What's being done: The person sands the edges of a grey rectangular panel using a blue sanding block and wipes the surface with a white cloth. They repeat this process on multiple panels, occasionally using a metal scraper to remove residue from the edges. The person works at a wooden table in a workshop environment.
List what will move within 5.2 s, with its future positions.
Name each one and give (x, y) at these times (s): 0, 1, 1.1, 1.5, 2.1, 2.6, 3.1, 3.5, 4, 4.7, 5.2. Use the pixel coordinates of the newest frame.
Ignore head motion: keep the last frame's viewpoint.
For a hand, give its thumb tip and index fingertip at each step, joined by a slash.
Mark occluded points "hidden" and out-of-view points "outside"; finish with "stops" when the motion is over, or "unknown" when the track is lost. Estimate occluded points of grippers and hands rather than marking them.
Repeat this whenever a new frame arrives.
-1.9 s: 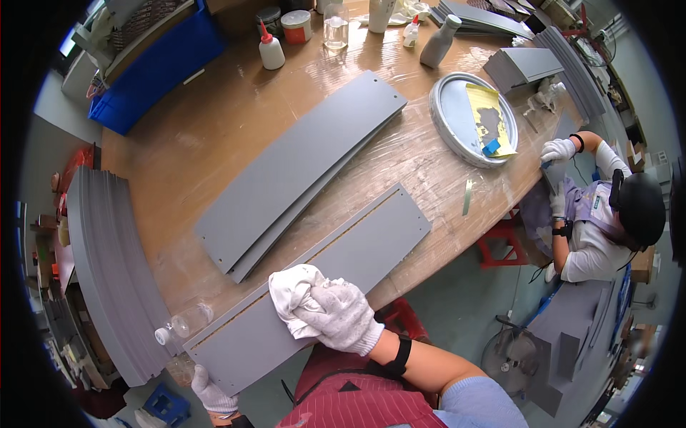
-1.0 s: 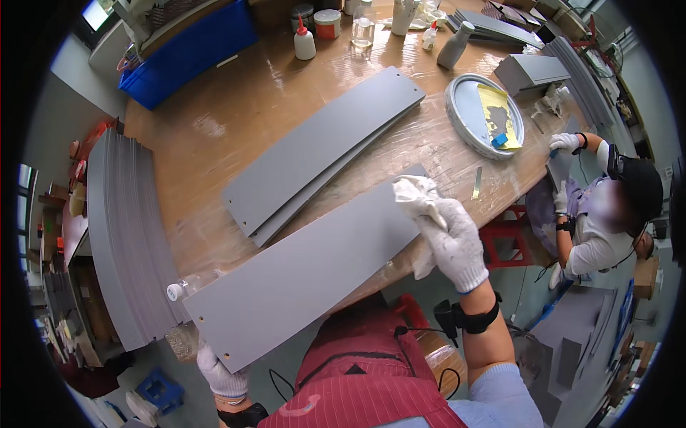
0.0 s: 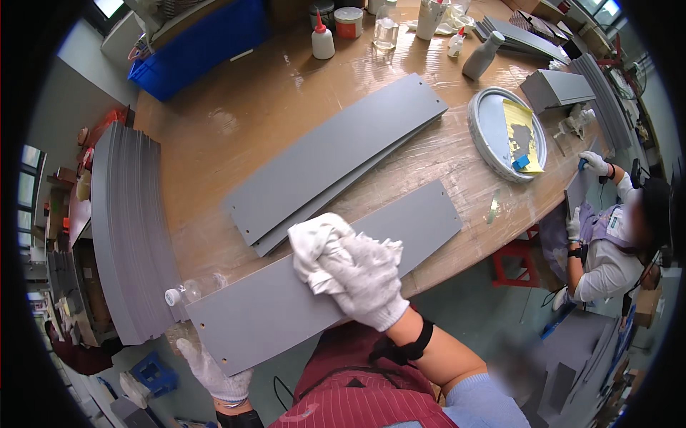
grey rectangular panel with groove: (327, 287) (280, 303) (283, 307) (279, 321) (306, 295) (338, 270) (335, 278) (330, 275) (337, 265) (350, 240) (345, 242)
white cloth: (327, 248) (369, 322) (413, 264) (190, 319) (377, 229) (458, 183) (367, 223) (441, 161) (441, 180) (463, 162) (463, 162)
left hand: (177, 340)/(206, 306) (170, 326)/(196, 299) (173, 327)/(204, 301) (170, 343)/(194, 314) (166, 349)/(201, 312) (176, 345)/(202, 312) (182, 344)/(204, 315) (214, 348)/(214, 319) (214, 349)/(213, 326) (192, 320)/(201, 297) (179, 289)/(194, 277)
right hand: (336, 275)/(330, 249) (378, 335)/(371, 320) (405, 263)/(403, 251) (215, 352)/(195, 332) (371, 273)/(375, 251) (449, 197)/(454, 185) (368, 251)/(369, 226) (432, 196)/(437, 181) (436, 196)/(440, 182) (530, 186)/(527, 180) (514, 169)/(525, 160)

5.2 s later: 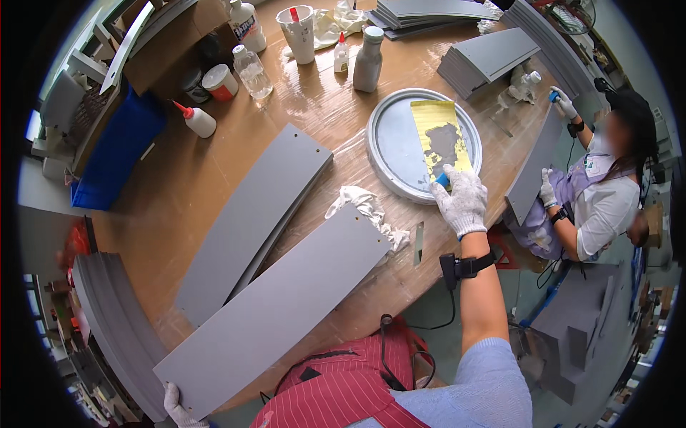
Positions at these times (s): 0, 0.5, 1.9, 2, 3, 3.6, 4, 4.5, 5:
grey rectangular panel with groove: (283, 307) (289, 305) (241, 340) (237, 346) (174, 386) (168, 395) (166, 397) (186, 400) (197, 409)
blue sanding block: (443, 181) (453, 171) (463, 148) (462, 143) outside outside outside (110, 366) (135, 408)
left hand: (167, 382)/(175, 370) (168, 384)/(176, 376) (175, 382)/(176, 365) (173, 385)/(173, 368) (139, 381)/(163, 360) (138, 384)/(158, 369) (133, 392)/(161, 366) (174, 404)/(179, 378) (201, 420)/(183, 388)
right hand: (435, 187)/(449, 169) (448, 174)/(458, 156) (467, 145)/(471, 134) (471, 144)/(474, 131) outside outside outside (124, 371)/(94, 352) (150, 415)/(119, 393)

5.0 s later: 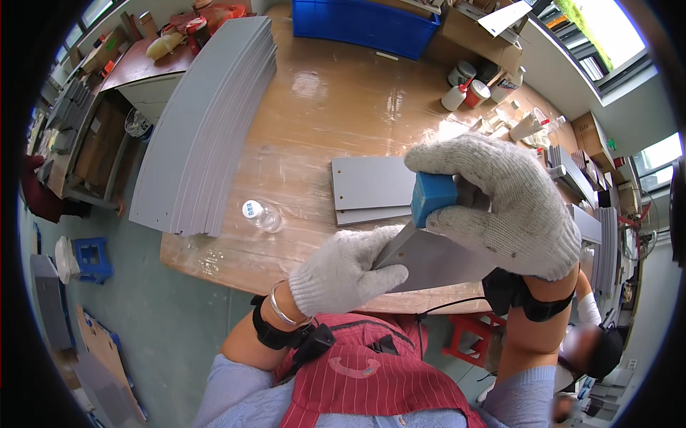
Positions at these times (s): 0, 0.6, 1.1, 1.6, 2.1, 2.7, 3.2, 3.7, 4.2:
grey rectangular panel with groove: (445, 260) (445, 259) (415, 260) (412, 258) (422, 259) (408, 255) (394, 254) (394, 257) (381, 270)
blue sanding block: (434, 197) (472, 178) (430, 211) (440, 216) (484, 230) (493, 236) (497, 236) (515, 242) (519, 253)
left hand: (404, 277)/(412, 233) (395, 275)/(402, 237) (382, 264)/(381, 233) (382, 264)/(378, 233) (355, 261)/(353, 233) (323, 252)/(313, 214) (301, 248)/(284, 209) (286, 248)/(274, 211) (271, 272)/(272, 254)
right hand: (437, 223)/(417, 160) (457, 203)/(465, 138) (416, 226)/(440, 186) (422, 228)/(446, 192) (474, 234)/(491, 218) (488, 239)/(501, 227) (495, 239)/(505, 228) (519, 242)/(518, 238) (522, 254)/(522, 245)

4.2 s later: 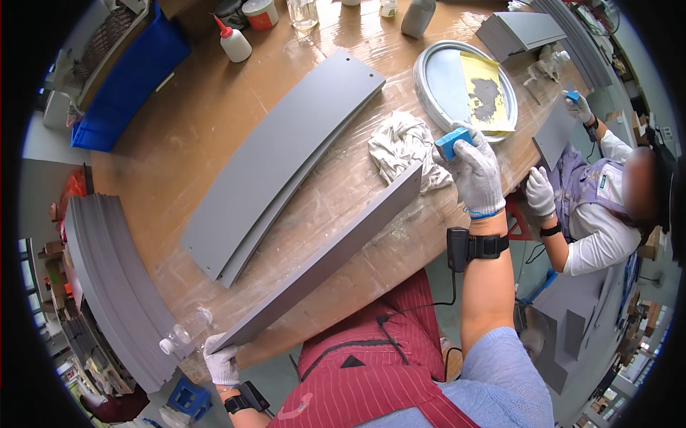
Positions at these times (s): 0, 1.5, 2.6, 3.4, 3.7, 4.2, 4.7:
grey rectangular panel with groove: (327, 262) (326, 258) (282, 246) (292, 235) (285, 239) (281, 237) (305, 239)
blue sanding block: (453, 143) (420, 155) (316, 123) (334, 129) (375, 140) (362, 149) (420, 146)
left hand: (234, 350)/(223, 338) (230, 325)/(230, 319) (218, 346)/(219, 338) (218, 343)/(225, 335) (217, 342)/(224, 334) stops
right hand: (457, 144)/(451, 127) (421, 152)/(415, 145) (310, 120)/(315, 103) (330, 135)/(335, 111) (367, 146)/(376, 121) (361, 146)/(371, 132) (435, 145)/(422, 136)

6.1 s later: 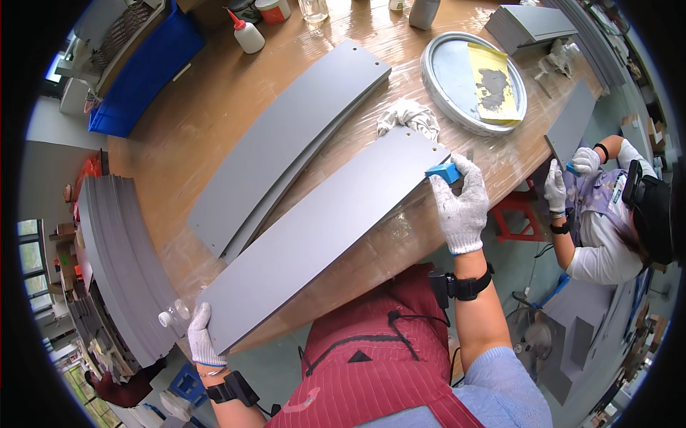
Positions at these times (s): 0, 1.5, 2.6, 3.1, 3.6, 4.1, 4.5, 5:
grey rectangular panel with groove: (319, 230) (233, 317) (207, 359) (235, 381) (182, 249) (180, 264) (134, 287) (136, 296)
blue sanding block: (443, 173) (249, 402) (301, 420) outside (317, 319) (330, 282) (142, 391) (151, 400)
left hand: (205, 306)/(210, 291) (186, 322)/(188, 292) (175, 350)/(171, 299) (231, 362)/(197, 344) (138, 304)/(144, 292) (158, 295)/(154, 281) (179, 342)/(151, 301) (187, 354)/(146, 296)
right hand: (434, 177)/(455, 158) (257, 394)/(237, 410) outside/(299, 394) outside/(307, 425) (336, 335)/(317, 283) (338, 303)/(326, 232) (168, 394)/(114, 386) (172, 399)/(125, 394)

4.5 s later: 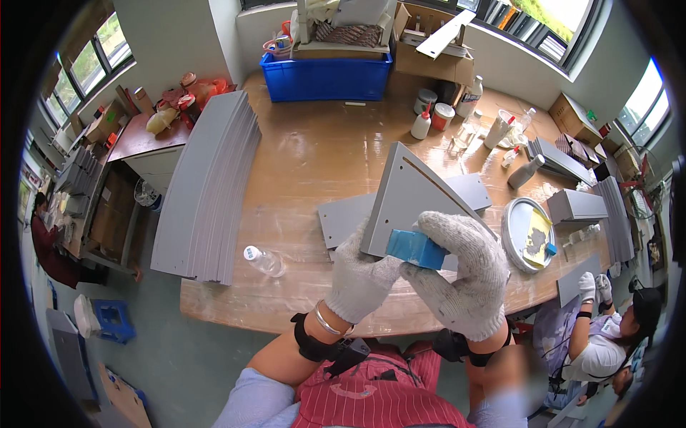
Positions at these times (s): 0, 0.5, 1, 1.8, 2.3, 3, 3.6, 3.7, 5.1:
grey rectangular panel with groove: (423, 203) (421, 208) (416, 239) (415, 272) (426, 270) (395, 270) (405, 273) (406, 272) (372, 271)
blue sanding block: (416, 249) (384, 269) (447, 137) (347, 239) (357, 247) (484, 242) (507, 241) (506, 241) (450, 192)
left hand: (409, 253)/(399, 219) (411, 263)/(392, 214) (391, 284)/(379, 237) (350, 305)/(340, 254) (332, 304)/(330, 261) (300, 292)/(295, 247) (305, 290)/(294, 249) (305, 290)/(294, 249) (260, 290)/(276, 292)
right hand: (413, 270)/(426, 223) (387, 284)/(380, 242) (435, 150)/(456, 114) (342, 253)/(356, 215) (352, 257)/(370, 224) (479, 243)/(490, 233) (509, 240)/(510, 237) (509, 239)/(509, 236) (453, 188)/(451, 187)

